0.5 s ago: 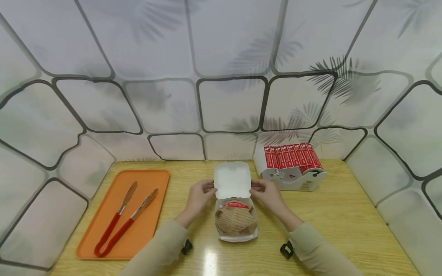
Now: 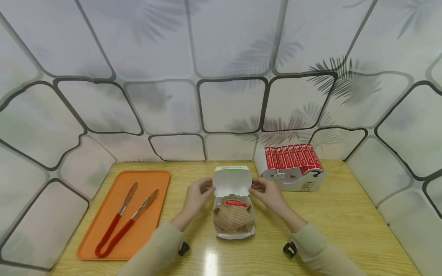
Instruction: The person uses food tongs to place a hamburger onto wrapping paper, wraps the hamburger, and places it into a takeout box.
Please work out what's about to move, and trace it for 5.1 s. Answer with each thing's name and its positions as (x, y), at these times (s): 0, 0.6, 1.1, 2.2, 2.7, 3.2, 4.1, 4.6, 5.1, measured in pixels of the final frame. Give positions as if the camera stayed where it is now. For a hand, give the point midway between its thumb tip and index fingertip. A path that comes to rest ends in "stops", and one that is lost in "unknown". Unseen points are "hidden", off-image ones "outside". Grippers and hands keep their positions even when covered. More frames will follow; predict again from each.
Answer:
white and green takeout burger box: (233, 202) (233, 208) (233, 212) (234, 215) (235, 214) (236, 215) (234, 215) (232, 215) (230, 211)
left hand: (214, 185) (212, 192) (217, 197) (221, 222) (227, 220) (225, 219) (224, 218) (220, 214) (219, 203)
right hand: (249, 186) (250, 190) (250, 197) (247, 220) (247, 217) (244, 225) (245, 223) (244, 214) (244, 205)

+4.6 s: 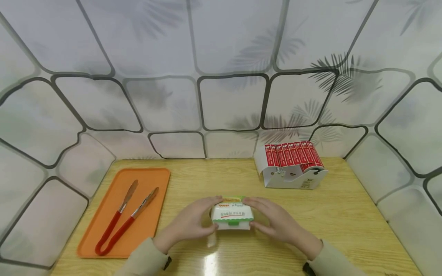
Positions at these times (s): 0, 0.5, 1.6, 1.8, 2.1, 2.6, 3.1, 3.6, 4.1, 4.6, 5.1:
white and green takeout burger box: (232, 213) (230, 209) (229, 208) (230, 208) (229, 209) (230, 208) (230, 208) (230, 206) (232, 206) (231, 204) (232, 199)
left hand: (221, 212) (219, 201) (224, 201) (224, 202) (224, 201) (225, 203) (226, 204) (226, 203) (224, 199) (224, 205) (224, 205)
right hand: (245, 212) (245, 202) (230, 198) (230, 198) (229, 199) (227, 195) (227, 198) (235, 200) (237, 204) (238, 209) (239, 211)

